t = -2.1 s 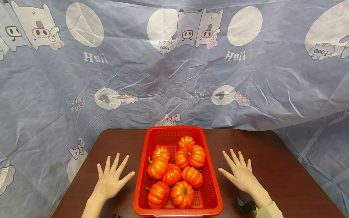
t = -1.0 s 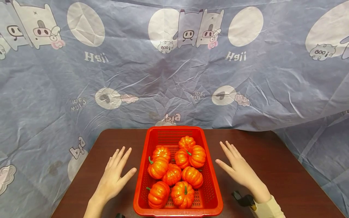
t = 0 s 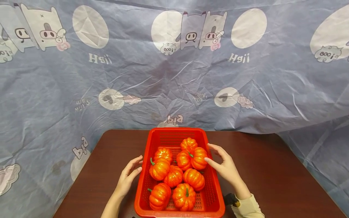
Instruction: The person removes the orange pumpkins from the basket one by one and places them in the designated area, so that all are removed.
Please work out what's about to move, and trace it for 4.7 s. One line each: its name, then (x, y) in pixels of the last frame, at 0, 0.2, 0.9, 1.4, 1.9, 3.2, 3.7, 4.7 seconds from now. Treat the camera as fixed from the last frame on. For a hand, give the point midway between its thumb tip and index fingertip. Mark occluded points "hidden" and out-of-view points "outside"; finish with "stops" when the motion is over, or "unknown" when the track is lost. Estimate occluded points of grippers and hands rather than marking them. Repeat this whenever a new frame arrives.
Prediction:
small orange pumpkin: (199, 158) (199, 158) (199, 158) (199, 158) (199, 157) (229, 150) (226, 153) (222, 150)
right hand: (211, 153) (209, 154) (206, 158) (205, 159) (207, 159) (238, 154) (234, 157) (234, 157)

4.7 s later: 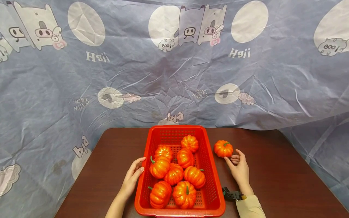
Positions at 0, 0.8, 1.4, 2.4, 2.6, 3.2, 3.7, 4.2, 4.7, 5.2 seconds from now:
right hand: (235, 154) (235, 156) (228, 158) (228, 140) (225, 134) (197, 128) (176, 136) (165, 152) (164, 161) (165, 162)

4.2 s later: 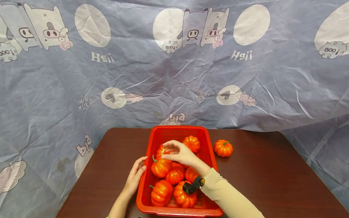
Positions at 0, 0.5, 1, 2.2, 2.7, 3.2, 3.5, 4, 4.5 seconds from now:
small orange pumpkin: (161, 167) (162, 166) (162, 166) (178, 142) (200, 132) (219, 130) (230, 132) (241, 137) (245, 143)
right hand: (167, 151) (166, 160) (167, 161) (187, 139) (210, 132) (229, 131) (239, 134) (250, 138) (253, 144)

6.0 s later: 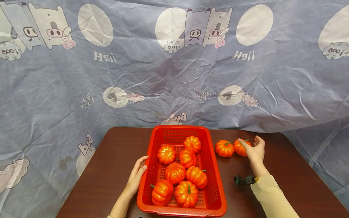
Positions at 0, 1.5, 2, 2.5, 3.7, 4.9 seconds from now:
right hand: (253, 138) (190, 118) (175, 132) (168, 142) (168, 148) (169, 149)

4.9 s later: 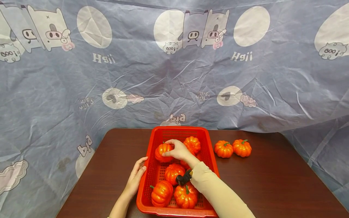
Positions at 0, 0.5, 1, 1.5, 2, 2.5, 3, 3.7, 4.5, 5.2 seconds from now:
small orange pumpkin: (164, 153) (164, 138) (176, 129) (200, 125) (223, 126) (246, 130) (264, 138) (268, 150) (262, 152) (261, 149)
right hand: (168, 150) (171, 135) (184, 127) (208, 125) (233, 128) (254, 131) (268, 137) (272, 149) (271, 152) (271, 152)

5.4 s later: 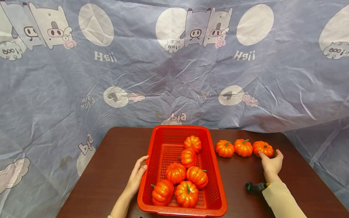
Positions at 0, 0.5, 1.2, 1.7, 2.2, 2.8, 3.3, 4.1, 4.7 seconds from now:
small orange pumpkin: (189, 158) (189, 158) (189, 158) (189, 158) (189, 158) (189, 158) (189, 157) (188, 157) (189, 146)
right hand: (275, 151) (270, 137) (238, 121) (213, 125) (195, 137) (191, 146) (191, 152) (191, 155) (193, 144)

